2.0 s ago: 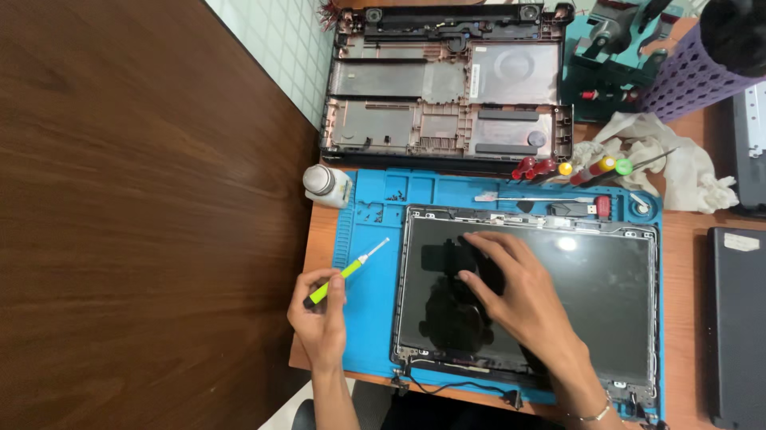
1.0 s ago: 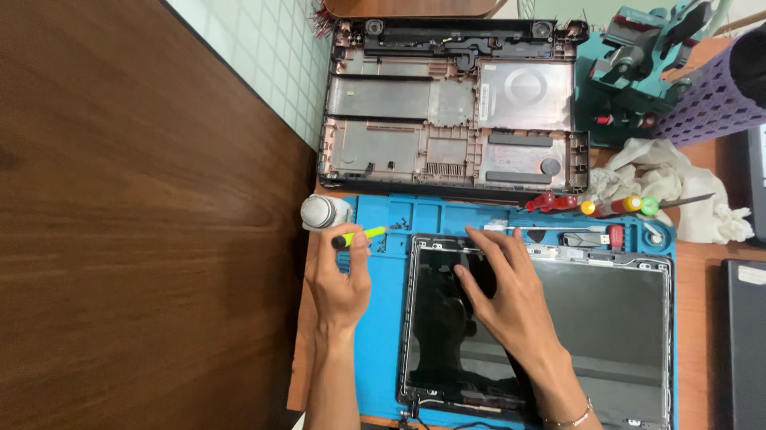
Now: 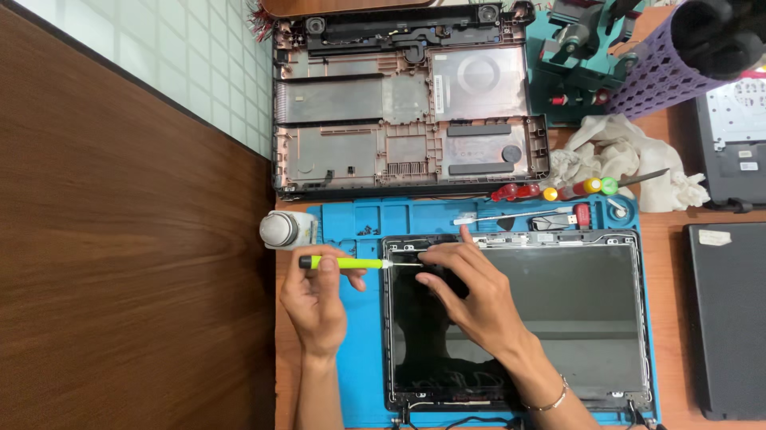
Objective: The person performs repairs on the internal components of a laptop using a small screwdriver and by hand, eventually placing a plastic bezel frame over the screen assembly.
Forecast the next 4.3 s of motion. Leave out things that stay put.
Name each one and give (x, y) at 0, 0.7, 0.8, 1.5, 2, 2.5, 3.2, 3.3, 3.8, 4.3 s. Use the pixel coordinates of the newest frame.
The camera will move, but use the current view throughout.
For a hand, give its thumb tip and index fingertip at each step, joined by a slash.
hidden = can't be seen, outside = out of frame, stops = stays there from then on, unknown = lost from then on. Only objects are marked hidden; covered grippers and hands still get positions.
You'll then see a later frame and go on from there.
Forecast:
small lime-green screwdriver: (354, 263) (324, 255) (325, 254) (329, 250) (320, 258) (329, 257) (374, 283) (387, 290) (470, 342) (638, 397)
left hand: (331, 258)/(343, 259) (310, 256)/(307, 251) (315, 254)/(311, 249) (323, 250)/(318, 246) (299, 260)/(307, 255) (304, 258)/(315, 254) (347, 282)/(357, 277) (359, 286)/(367, 282) (452, 340)/(447, 331) (650, 404)/(631, 385)
right hand: (423, 278)/(426, 257) (391, 240)/(385, 226) (384, 238)/(375, 226) (383, 232)/(373, 210) (383, 247)/(378, 230) (394, 251)/(393, 241) (450, 285)/(453, 276) (463, 290)/(467, 281) (529, 330)/(532, 320) (619, 380)/(627, 345)

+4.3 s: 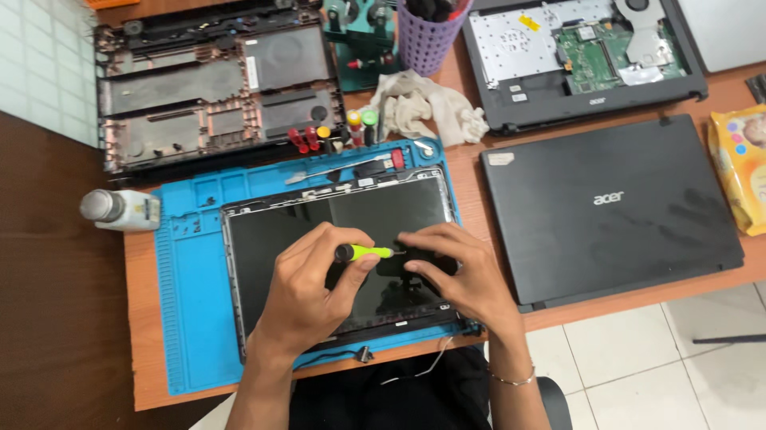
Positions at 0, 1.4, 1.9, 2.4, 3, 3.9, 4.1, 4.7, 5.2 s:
small lime-green screwdriver: (369, 252) (228, 271) (198, 261) (206, 252) (361, 284) (422, 283) (429, 285) hidden hidden
laptop screen assembly: (347, 260) (358, 267) (333, 251) (329, 241) (323, 237) stops
left hand: (377, 255)/(363, 245) (213, 288)/(229, 269) (185, 274)/(210, 265) (192, 263)/(205, 243) (350, 296)/(353, 275) (416, 288)/(401, 293) (419, 289)/(410, 295) (424, 288)/(413, 294) (419, 292)/(428, 281)
right hand: (409, 267)/(404, 235) (448, 234)/(461, 208) (429, 224)/(437, 192) (432, 221)/(436, 186) (446, 266)/(435, 247) (456, 283)/(443, 269) stops

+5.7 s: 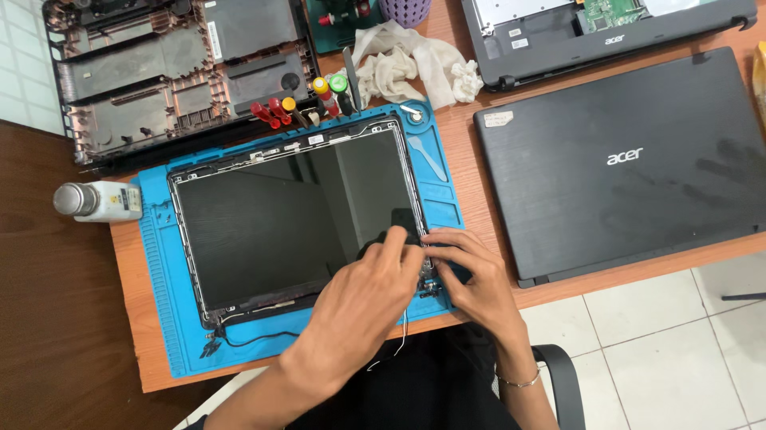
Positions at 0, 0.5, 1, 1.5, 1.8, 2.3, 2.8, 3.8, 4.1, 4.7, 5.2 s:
left hand: (383, 284)/(395, 272) (379, 290)/(387, 281) (392, 290)/(398, 274) (388, 283)/(388, 284) (396, 280)/(386, 283) (410, 276)/(386, 279) (397, 285)/(396, 274) (389, 285)/(386, 285) (394, 289)/(393, 284) (372, 283)/(383, 273) (377, 286)/(387, 277)

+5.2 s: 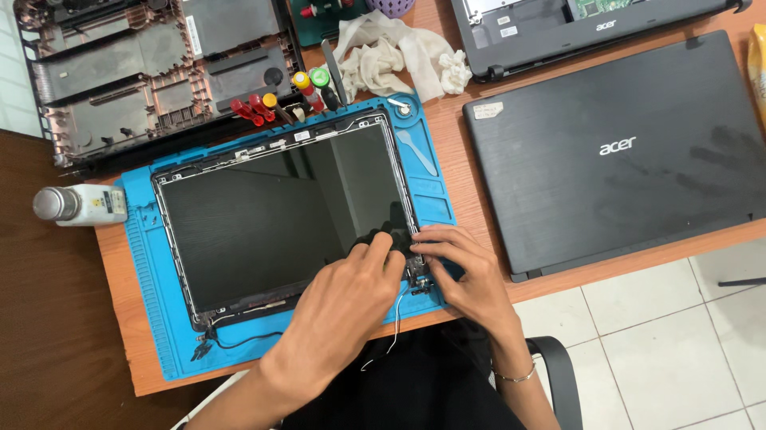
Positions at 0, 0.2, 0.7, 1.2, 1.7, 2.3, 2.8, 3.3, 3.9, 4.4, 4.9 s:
small lime-green screwdriver: hidden hidden hidden hidden (403, 273) (402, 271) (401, 270) (400, 270) (390, 269) (381, 269) (332, 271)
left hand: (368, 286)/(377, 276) (385, 293)/(395, 273) (393, 291)/(398, 281) (386, 274)/(393, 265) (386, 289)/(396, 270) (388, 281)/(389, 273) (384, 291)/(390, 278) (387, 287)/(394, 265) (364, 283)/(371, 275) (376, 280)/(375, 277) (335, 279)/(315, 281)
right hand: (430, 260)/(416, 246) (430, 261)/(415, 247) (430, 262)/(416, 247) (431, 261)/(418, 247) (431, 262)/(418, 246) (432, 262)/(418, 248) (433, 261)/(419, 246) (431, 260)/(417, 246) (432, 260)/(416, 246) (420, 266)/(412, 251) (390, 266)/(391, 251)

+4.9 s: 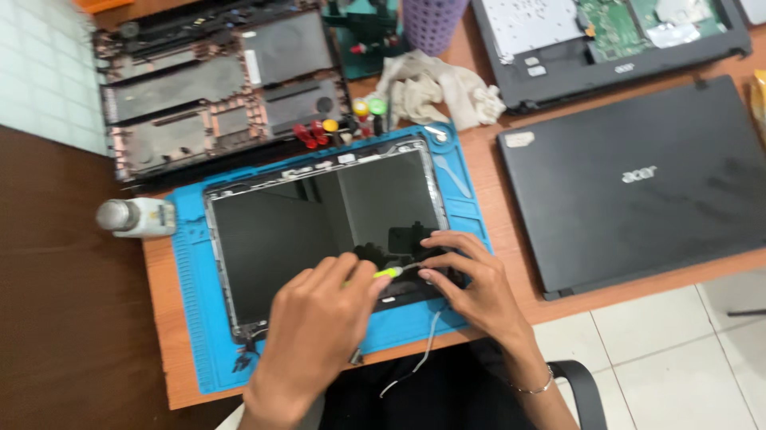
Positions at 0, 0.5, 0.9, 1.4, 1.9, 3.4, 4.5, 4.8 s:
small lime-green screwdriver: (383, 275) (209, 274) (193, 281) (213, 285) (228, 290) (166, 211) (174, 219) (174, 220)
laptop screen assembly: (328, 236) (332, 248) (333, 251) (354, 256) (370, 270) (365, 259) stops
left hand: (386, 281)/(366, 284) (196, 291)/(220, 280) (177, 292)/(214, 298) (197, 297)/(232, 306) (212, 298)/(245, 310) (172, 203)/(167, 207) (181, 209)/(175, 213) (178, 212)/(173, 215)
right hand: (424, 276)/(425, 262) (431, 240)/(432, 232) (434, 231)/(436, 226) (460, 226)/(459, 222) (476, 243)/(478, 238) (234, 196)/(229, 189) (245, 205)/(227, 196) (240, 203)/(229, 195)

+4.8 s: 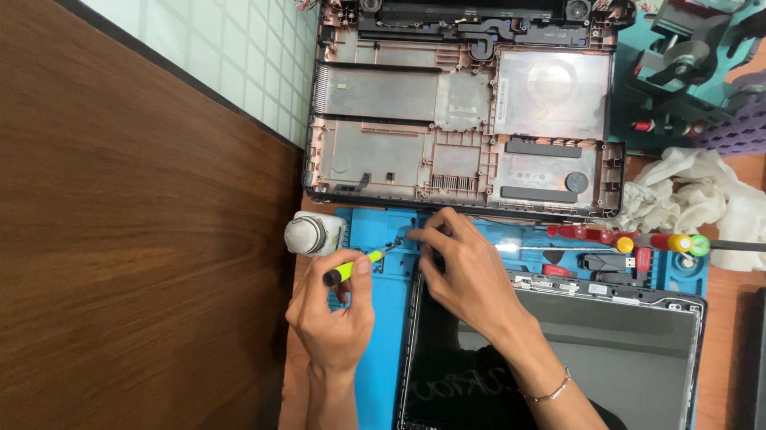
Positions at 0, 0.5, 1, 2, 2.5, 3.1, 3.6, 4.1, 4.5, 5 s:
small lime-green screwdriver: (357, 265) (357, 278) (353, 283) (471, 397) outside outside outside outside hidden hidden
left hand: (364, 256)/(356, 257) (355, 268)/(350, 264) (333, 277)/(341, 270) (468, 386)/(462, 380) outside outside outside outside outside outside
right hand: (425, 255)/(411, 237) (407, 263)/(408, 252) (421, 277)/(417, 264) (526, 368)/(524, 352) outside/(648, 418) outside/(712, 425) outside outside stops

